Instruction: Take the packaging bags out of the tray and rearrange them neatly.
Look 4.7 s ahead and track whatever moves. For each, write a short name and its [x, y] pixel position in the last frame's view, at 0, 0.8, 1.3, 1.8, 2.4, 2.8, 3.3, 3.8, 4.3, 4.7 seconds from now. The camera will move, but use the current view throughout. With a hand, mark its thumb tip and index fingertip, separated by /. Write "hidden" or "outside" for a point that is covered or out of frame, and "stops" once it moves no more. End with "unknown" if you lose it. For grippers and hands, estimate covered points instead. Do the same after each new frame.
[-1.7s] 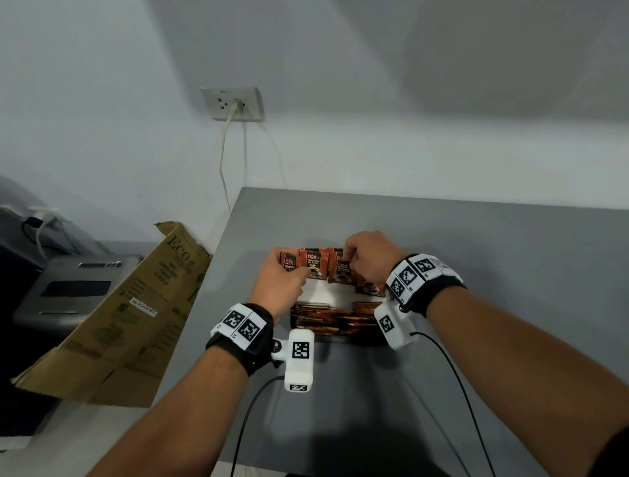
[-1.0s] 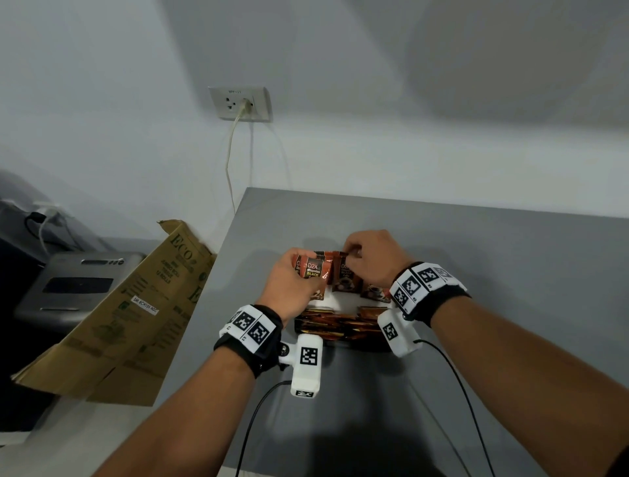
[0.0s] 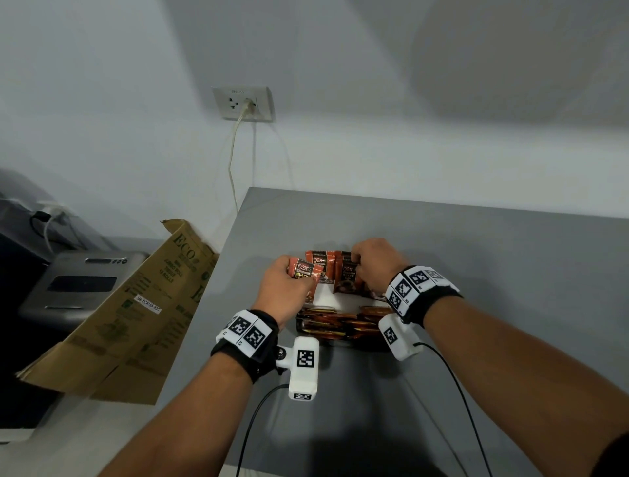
orange coffee sachet: [304, 269] [319, 269] [315, 269] [318, 270] [318, 270] hidden hidden hidden hidden hidden
bunch of orange coffee sachets: hidden hidden hidden hidden [365, 311] [371, 267] [352, 280] [348, 262] [334, 251] [335, 265]
orange coffee sachet: hidden hidden hidden hidden hidden hidden hidden hidden [366, 246] [378, 257]
left hand: [313, 279]/[308, 269] [288, 277]/[285, 262] [281, 282]/[281, 272] [344, 314]/[344, 289] [340, 309]/[348, 300] [371, 281]/[355, 266] [359, 265]/[365, 260] [361, 272]/[361, 251] [355, 266]/[344, 239] [341, 263]/[346, 247]
right hand: [363, 262]/[358, 265] [333, 259]/[323, 262] [331, 259]/[317, 261] [374, 322]/[370, 305] [377, 315]/[371, 304] [378, 272]/[378, 264] [346, 313]/[335, 246] [344, 276]/[344, 234] [369, 258]/[377, 256] [379, 257]/[379, 249]

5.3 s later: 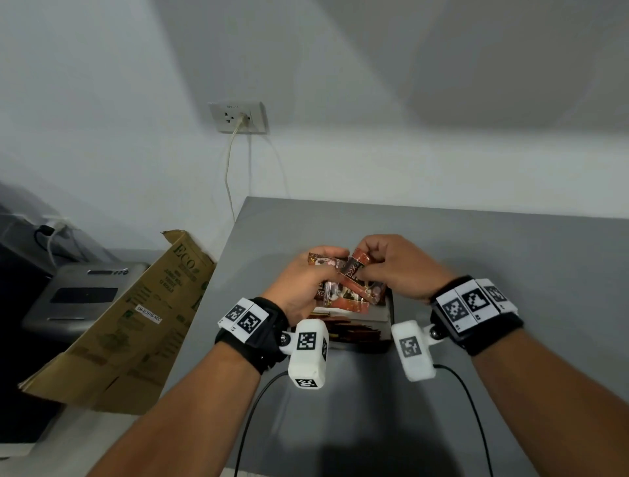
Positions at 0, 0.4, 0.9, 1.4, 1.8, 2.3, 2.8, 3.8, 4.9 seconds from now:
bunch of orange coffee sachets: [334, 270] [333, 262] [330, 264] [325, 264] [325, 274] [323, 273] [334, 273] [322, 270] [257, 271]
orange coffee sachet: [358, 266] [364, 262] [359, 269] [371, 252] [371, 256] [363, 263] hidden hidden hidden
left hand: [340, 280]/[348, 255] [341, 277]/[330, 249] [334, 268]/[323, 244] [333, 273]/[322, 252] [320, 275]/[328, 257] [325, 278]/[324, 267] [337, 255]/[355, 262] [340, 282]/[330, 246] [273, 274]/[264, 258]
right hand: [358, 274]/[354, 266] [360, 259]/[358, 250] [354, 270]/[351, 261] [368, 249]/[365, 241] [370, 253]/[369, 243] [364, 275]/[364, 252] [334, 276]/[339, 233] [343, 263]/[335, 255] [325, 270]/[322, 272]

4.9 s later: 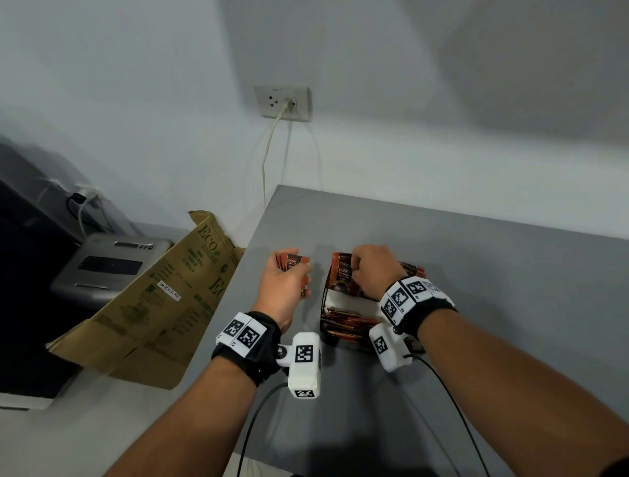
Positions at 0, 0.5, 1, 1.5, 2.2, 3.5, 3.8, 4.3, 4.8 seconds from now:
bunch of orange coffee sachets: [291, 264] [317, 266] [296, 269] [305, 273] [300, 268] hidden hidden hidden hidden
left hand: [307, 268]/[299, 251] [340, 284]/[325, 256] [314, 276]/[310, 262] [311, 281]/[315, 265] [306, 277]/[313, 265] [334, 282]/[334, 275] [330, 308]/[332, 287] [336, 305]/[337, 301] [333, 318]/[337, 300]
right hand: [358, 269]/[355, 271] [345, 258]/[341, 252] [359, 274]/[351, 274] [360, 269]/[350, 268] [358, 279]/[349, 274] [387, 284]/[380, 277] [384, 278]/[379, 273] [354, 321]/[354, 304] [351, 318]/[351, 305]

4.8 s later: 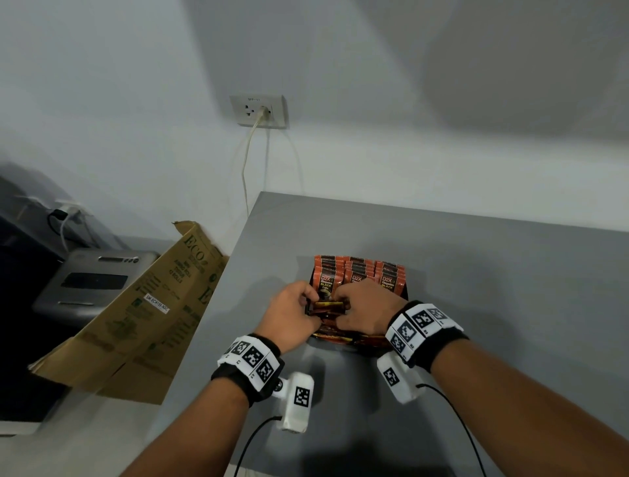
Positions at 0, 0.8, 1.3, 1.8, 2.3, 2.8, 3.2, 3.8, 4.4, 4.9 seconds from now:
stack of orange coffee sachets: [327, 307] [345, 313] [344, 317] [332, 299] [319, 282] [335, 278] [347, 292] [353, 288] [347, 285] [343, 284]
left hand: [315, 320]/[319, 302] [327, 314]/[340, 308] [324, 310]/[329, 310] [311, 291]/[314, 293] [299, 282]/[303, 280] [316, 276]/[320, 274] [357, 278]/[376, 277] [367, 286]/[375, 277] [352, 247]/[368, 263] [349, 268]/[360, 254]
right hand: [333, 319]/[334, 306] [362, 321]/[355, 305] [370, 314]/[367, 318] [360, 321]/[359, 322] [338, 326]/[336, 322] [332, 292]/[346, 245] [354, 283]/[334, 256] [344, 314]/[338, 257] [387, 259]/[388, 256] [370, 281]/[371, 263]

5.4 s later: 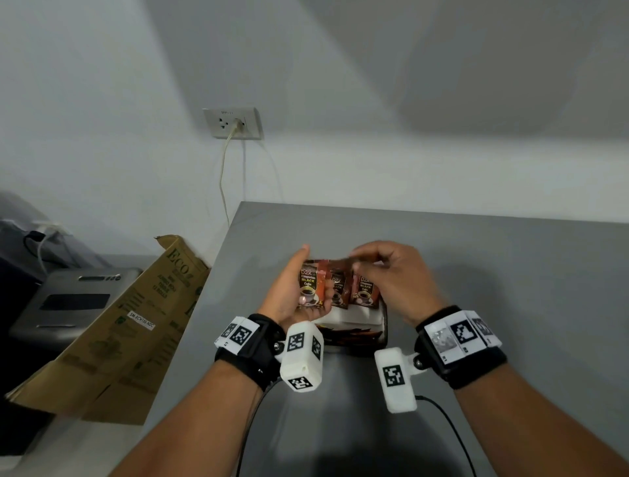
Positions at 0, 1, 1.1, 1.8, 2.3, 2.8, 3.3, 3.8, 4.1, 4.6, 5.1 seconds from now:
stack of orange coffee sachets: [312, 283] [337, 278] [339, 277] [347, 279] [351, 275] [377, 267] [370, 271] [342, 275] [331, 280] [330, 287] [330, 290]
left hand: [315, 249]/[331, 272] [337, 284]/[332, 259] [334, 277]/[333, 259] [335, 294]/[324, 268] [322, 283]/[326, 264] [321, 279]/[325, 270] [329, 281]/[307, 252] [320, 270]/[333, 262] [343, 284]/[351, 269] [347, 288]/[348, 259] [341, 278]/[347, 252]
right hand: [355, 266]/[348, 258] [350, 283]/[337, 269] [349, 280]/[336, 267] [357, 281]/[344, 271] [361, 272]/[347, 269] [380, 264]/[367, 264] [374, 273]/[361, 265] [347, 281]/[350, 260] [333, 283]/[332, 255] [324, 317]/[312, 263] [322, 319]/[311, 268]

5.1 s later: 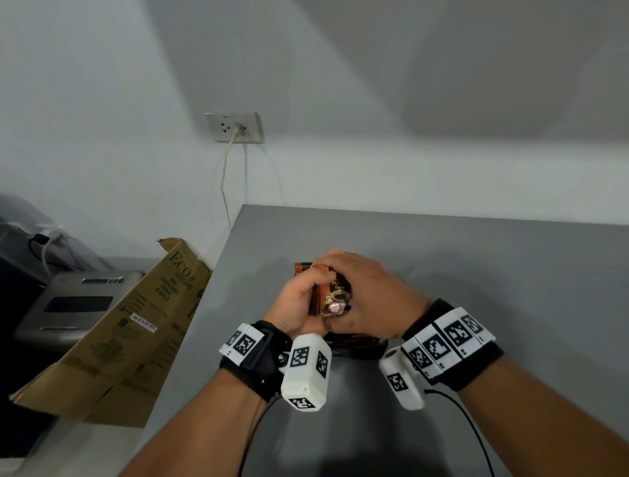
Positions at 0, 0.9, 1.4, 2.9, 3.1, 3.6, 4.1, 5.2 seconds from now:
stack of orange coffee sachets: [330, 292] [300, 290] [287, 302] [301, 295] [305, 298] [307, 286] [278, 289] hidden
orange coffee sachet: hidden [360, 261] [366, 297] [365, 300] [364, 300] [365, 307] hidden hidden
left hand: [341, 280]/[347, 254] [314, 279]/[306, 256] [297, 292]/[292, 277] [308, 298]/[307, 274] [310, 306]/[311, 279] [324, 292]/[311, 271] [293, 294]/[288, 278] [298, 306]/[300, 286]
right hand: [322, 322]/[312, 271] [374, 254]/[372, 253] [379, 287]/[367, 286] [373, 293]/[366, 291] [372, 291]/[367, 287] [342, 284]/[337, 278] [352, 285]/[339, 288] [333, 318]/[345, 319]

